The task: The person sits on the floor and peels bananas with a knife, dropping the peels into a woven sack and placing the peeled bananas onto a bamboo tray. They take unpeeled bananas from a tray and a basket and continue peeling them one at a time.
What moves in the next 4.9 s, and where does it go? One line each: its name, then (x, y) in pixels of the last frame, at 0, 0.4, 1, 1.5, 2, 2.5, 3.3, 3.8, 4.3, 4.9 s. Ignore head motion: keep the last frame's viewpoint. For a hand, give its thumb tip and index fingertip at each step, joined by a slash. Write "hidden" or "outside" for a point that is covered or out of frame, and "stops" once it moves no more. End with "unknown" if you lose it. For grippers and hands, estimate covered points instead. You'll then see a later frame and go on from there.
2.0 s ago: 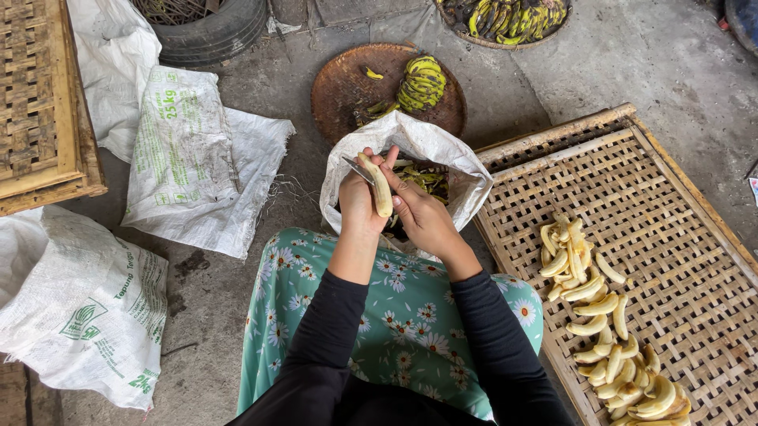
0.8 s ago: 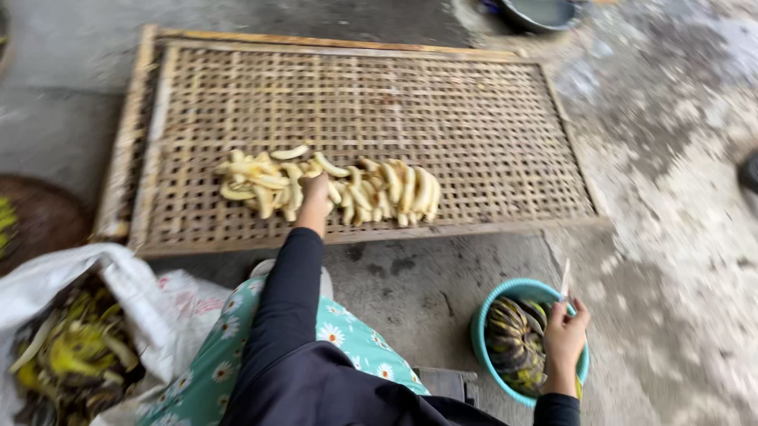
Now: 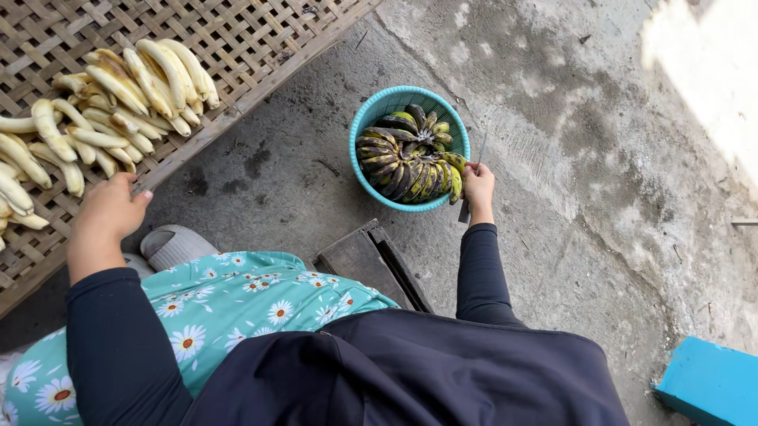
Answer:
kitchen knife with dark handle: (475, 175) (395, 135) (402, 131) (349, 80) outside outside outside outside outside outside
bunch of blackened yellow-green bananas: (397, 163) (388, 157) (388, 156) (346, 129) outside outside outside outside stops
left hand: (148, 193)/(129, 174) (148, 192)/(130, 176) (148, 169)/(133, 157) outside outside outside outside outside outside outside
right hand: (463, 156)/(462, 155) (388, 146)/(395, 148) (383, 148)/(388, 149) (355, 117)/(354, 113) outside outside outside outside outside outside

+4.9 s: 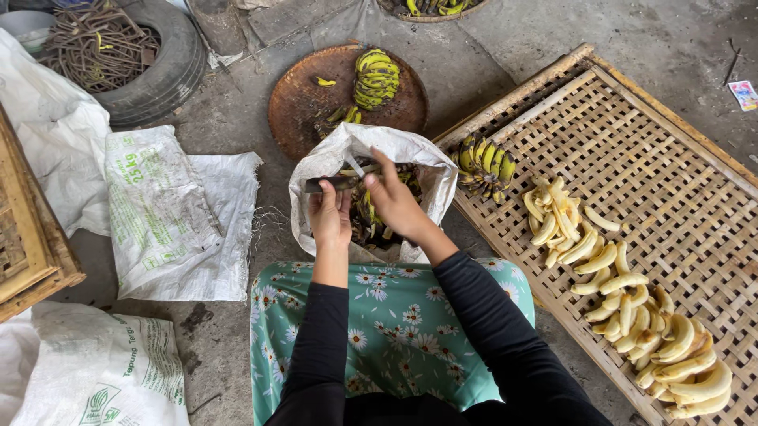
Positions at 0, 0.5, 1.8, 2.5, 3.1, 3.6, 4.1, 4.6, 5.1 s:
kitchen knife with dark handle: (359, 169) (356, 172) (657, 196) (516, 135) (355, 178) (367, 168) (396, 174) (372, 158) (420, 162)
blackened banana: (333, 183) (351, 189) hidden hidden hidden hidden hidden hidden hidden
small banana: hidden hidden (506, 172) (472, 136) (352, 180) (359, 180) (344, 179) (346, 191) (338, 190)
left hand: (322, 180)/(325, 176) (349, 188)/(351, 184) (518, 174)/(514, 151) (474, 141)/(474, 127) (355, 188)/(343, 168) (358, 191)/(358, 175) (332, 191)/(314, 175) (353, 193)/(343, 179) (329, 194)/(321, 183)
right hand: (366, 175)/(372, 148) (362, 177)/(373, 165) (702, 192)/(675, 190) (524, 134)/(521, 111) (367, 193)/(366, 164) (374, 181)/(375, 171) (398, 155)/(390, 174) (357, 194)/(358, 169) (404, 153)/(402, 166)

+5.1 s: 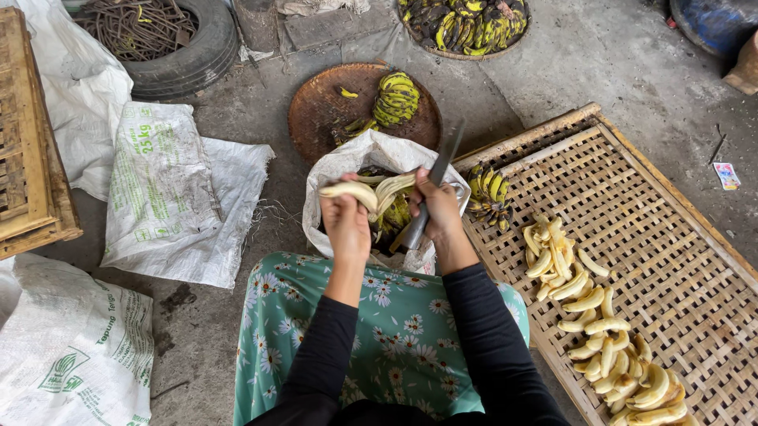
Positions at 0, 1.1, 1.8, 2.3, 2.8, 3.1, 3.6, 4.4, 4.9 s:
kitchen knife with dark handle: (436, 180) (452, 145) (377, 196) (348, 219) (350, 215) (348, 201) (495, 260) (742, 360) (726, 341)
small banana: (354, 192) (360, 201) (363, 200) (329, 184) (336, 189) (357, 201) (370, 210) (577, 289) (583, 289)
banana peel: (393, 188) (413, 168) hidden hidden hidden hidden hidden hidden hidden
left hand: (345, 194)/(339, 182) (379, 216)/(374, 192) (341, 189)/(362, 182) (296, 161)/(317, 153) (302, 167)/(322, 159) (324, 175)/(345, 168) (344, 185)/(370, 168) (586, 277)/(571, 259) (540, 209)/(538, 186)
right hand: (422, 169)/(419, 180) (443, 166)/(442, 157) (361, 224)/(368, 197) (369, 236)/(354, 205) (370, 232)/(358, 201) (375, 222)/(366, 190) (385, 217)/(380, 179) (743, 346)/outside (722, 334)/(755, 344)

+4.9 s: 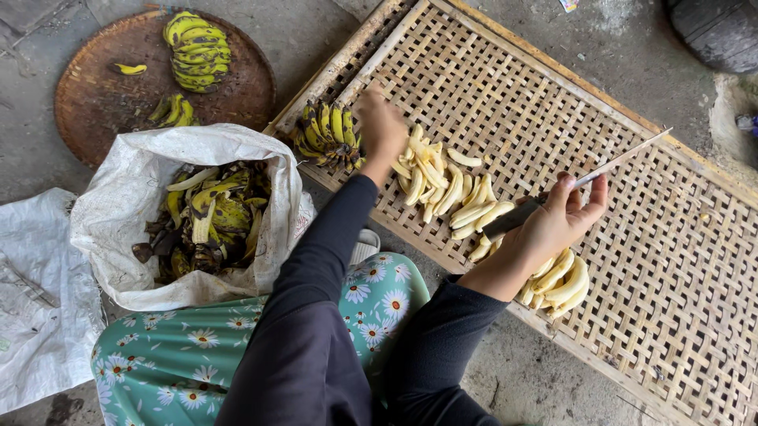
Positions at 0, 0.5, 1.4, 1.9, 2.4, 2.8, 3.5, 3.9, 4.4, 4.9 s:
kitchen knife with dark handle: (577, 186) (566, 172) (415, 109) (177, 173) (167, 158) (232, 185) (159, 200) (175, 160) (204, 161) (217, 153)
small banana: hidden (317, 113) (279, 79) (186, 178) (167, 193) (34, 216) (149, 198) (155, 203) (193, 205) (199, 202)
left hand: (391, 118)/(379, 93) (329, 143)/(303, 101) (298, 70)/(281, 56) (196, 185)/(173, 157) (179, 208)/(168, 191) (34, 227)/outside (134, 201)/(119, 183) (144, 203)/(144, 187) (174, 195)/(183, 187) (180, 184)/(197, 177)
right hand: (571, 181)/(599, 177) (561, 168)/(590, 164) (406, 113)/(414, 78) (202, 198)/(194, 147) (186, 180)/(191, 185) (221, 152)/(215, 177) (197, 208)/(176, 190) (178, 189)/(171, 177) (186, 194)/(188, 179) (198, 168)/(197, 175)

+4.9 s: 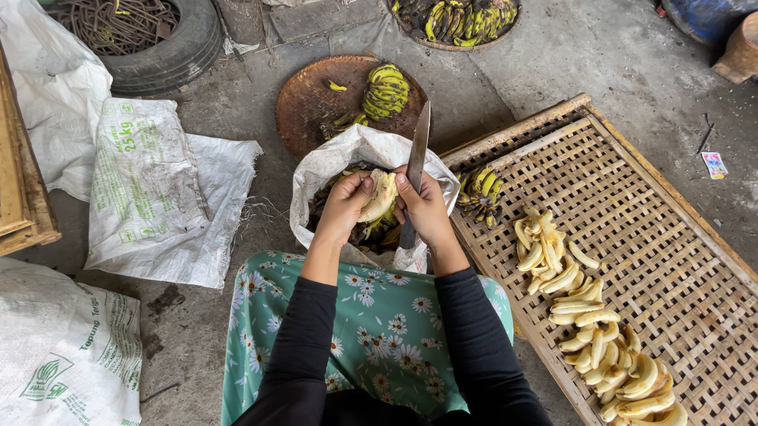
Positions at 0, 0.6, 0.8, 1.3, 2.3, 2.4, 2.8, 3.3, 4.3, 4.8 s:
kitchen knife with dark handle: (416, 169) (410, 176) (414, 176) (454, 169) (410, 157) (401, 158) (344, 213) (333, 222) (330, 201) (415, 208)
small banana: (379, 196) (377, 200) (378, 209) (356, 204) (347, 210) (342, 208) (323, 188) (316, 186) (344, 203) (369, 198)
banana peel: hidden (377, 189) (380, 188) (412, 161) (370, 171) (357, 169) stops
left hand: (371, 179)/(381, 179) (353, 195)/(380, 202) (378, 206)/(385, 193) (352, 202)/(352, 189) (328, 197)/(345, 184) (319, 191)/(339, 179) (291, 171)/(307, 159) (281, 167)/(296, 151) (320, 174)/(329, 173) (369, 173)/(374, 166)
right hand: (400, 173)/(392, 178) (393, 182)/(390, 186) (399, 176)/(393, 182) (445, 158)/(436, 161) (398, 176)/(401, 172) (391, 177)/(401, 163) (358, 226)/(349, 196) (351, 236)/(339, 204) (358, 222)/(347, 192) (398, 202)/(388, 166)

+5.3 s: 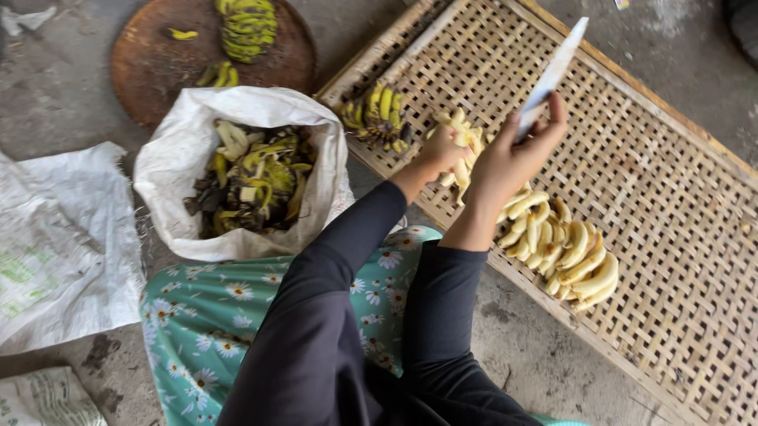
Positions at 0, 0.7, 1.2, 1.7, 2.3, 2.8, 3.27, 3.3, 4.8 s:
kitchen knife with dark handle: (542, 92) (569, 127) (512, 142) (277, 129) (259, 152) (208, 161) (261, 162) (263, 163) (473, 113)
blackened banana: hidden (401, 135) (416, 95) (283, 124) (226, 178) (219, 165) (225, 165) (223, 164) hidden
left hand: (473, 145)/(464, 128) (411, 159)/(423, 137) (407, 90)/(421, 92) (277, 138)/(281, 124) (231, 179)/(228, 158) (229, 166)/(216, 153) (217, 163)/(241, 150) (213, 162)/(243, 148) (368, 100)/(357, 103)
right hand: (517, 114)/(556, 95) (555, 132)/(587, 122) (535, 110)/(553, 94) (290, 148)/(290, 100) (247, 124)/(250, 142) (219, 175)/(221, 150) (252, 133)/(244, 154) (255, 133)/(244, 154) (504, 91)/(472, 88)

